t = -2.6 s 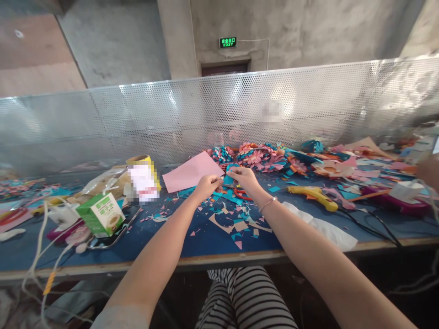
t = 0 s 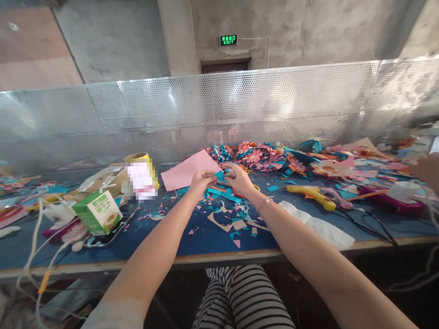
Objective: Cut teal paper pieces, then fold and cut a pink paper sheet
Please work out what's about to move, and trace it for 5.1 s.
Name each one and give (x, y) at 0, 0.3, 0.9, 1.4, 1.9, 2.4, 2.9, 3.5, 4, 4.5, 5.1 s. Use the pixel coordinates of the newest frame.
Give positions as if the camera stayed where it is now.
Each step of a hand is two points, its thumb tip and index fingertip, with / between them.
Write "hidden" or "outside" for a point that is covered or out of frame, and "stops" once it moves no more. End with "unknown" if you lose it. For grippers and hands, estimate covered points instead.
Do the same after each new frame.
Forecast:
right hand: (226, 178)/(221, 166) (226, 177)/(224, 174) stops

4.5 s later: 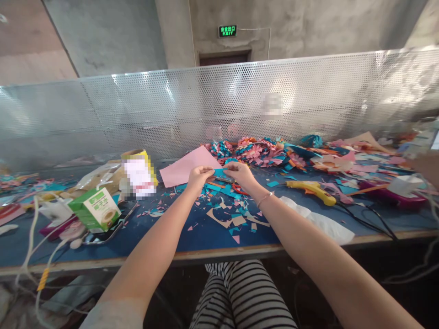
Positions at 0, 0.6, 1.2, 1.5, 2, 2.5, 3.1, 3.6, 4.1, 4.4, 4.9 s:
small teal paper piece: (218, 173) (218, 173) (220, 172) (220, 172) (217, 173) (210, 171) (207, 167) stops
red-handled scissors: (235, 186) (235, 186) (235, 186) (235, 186) (235, 185) (236, 179) (225, 175) (224, 177) (224, 177) (224, 177) (229, 174)
left hand: (216, 170)/(213, 169) (216, 171)/(213, 169) (219, 173)/(218, 173) (221, 174)/(219, 175) (216, 171)/(214, 173) (210, 169)/(209, 168) (209, 164)/(206, 166) stops
right hand: (223, 171)/(223, 169) (223, 172)/(223, 169) (222, 171)/(222, 170) (223, 171)/(224, 173) (235, 183)/(238, 179) (236, 180)/(240, 180) (219, 179)/(220, 180) (217, 177)/(220, 183) (215, 179)/(224, 185) (214, 180)/(226, 185) (227, 176)/(234, 180)

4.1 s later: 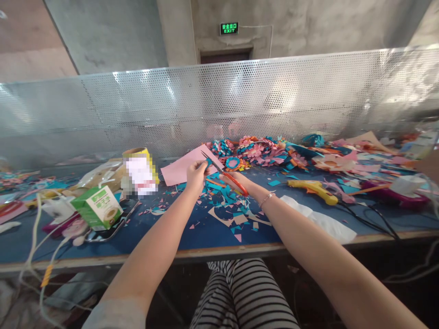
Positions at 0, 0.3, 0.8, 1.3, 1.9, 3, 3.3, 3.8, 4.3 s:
small teal paper piece: (209, 164) (208, 164) (208, 165) (210, 168) (218, 172) (220, 171) stops
red-handled scissors: (226, 175) (225, 175) (230, 173) (237, 182) (237, 187) stops
left hand: (209, 161)/(207, 164) (209, 160)/(207, 163) (209, 161)/(207, 163) (210, 169)/(210, 165) (222, 176)/(217, 169) (222, 173)/(219, 172) (221, 172)/(220, 175) stops
right hand: (217, 177)/(225, 184) (216, 179)/(228, 184) (228, 174)/(235, 179) (238, 179)/(241, 177) (225, 171)/(223, 172) (223, 171)/(223, 174) (223, 172)/(223, 175) (224, 169)/(228, 171) (222, 173)/(224, 171)

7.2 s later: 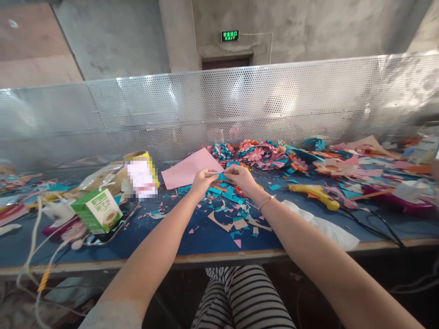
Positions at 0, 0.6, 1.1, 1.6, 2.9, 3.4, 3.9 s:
small teal paper piece: (220, 174) (219, 175) (218, 180) (218, 181) (220, 188) (222, 189) (213, 189)
left hand: (220, 175)/(218, 172) (218, 176)/(217, 174) (218, 181)/(218, 181) (217, 181)/(217, 183) unknown
right hand: (223, 174)/(225, 173) (224, 174)/(224, 173) (221, 179)/(221, 182) (220, 179)/(222, 183) (217, 183)/(224, 190) (219, 183)/(224, 191) (217, 183)/(214, 188)

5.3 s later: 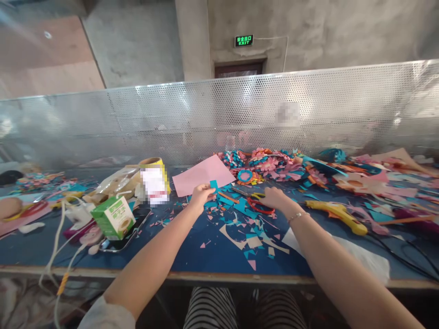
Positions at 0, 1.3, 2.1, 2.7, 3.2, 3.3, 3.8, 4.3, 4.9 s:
red-handled scissors: (255, 205) (237, 194) stops
right hand: (260, 198)/(265, 194) (232, 197)/(238, 194) (231, 201)/(240, 201) stops

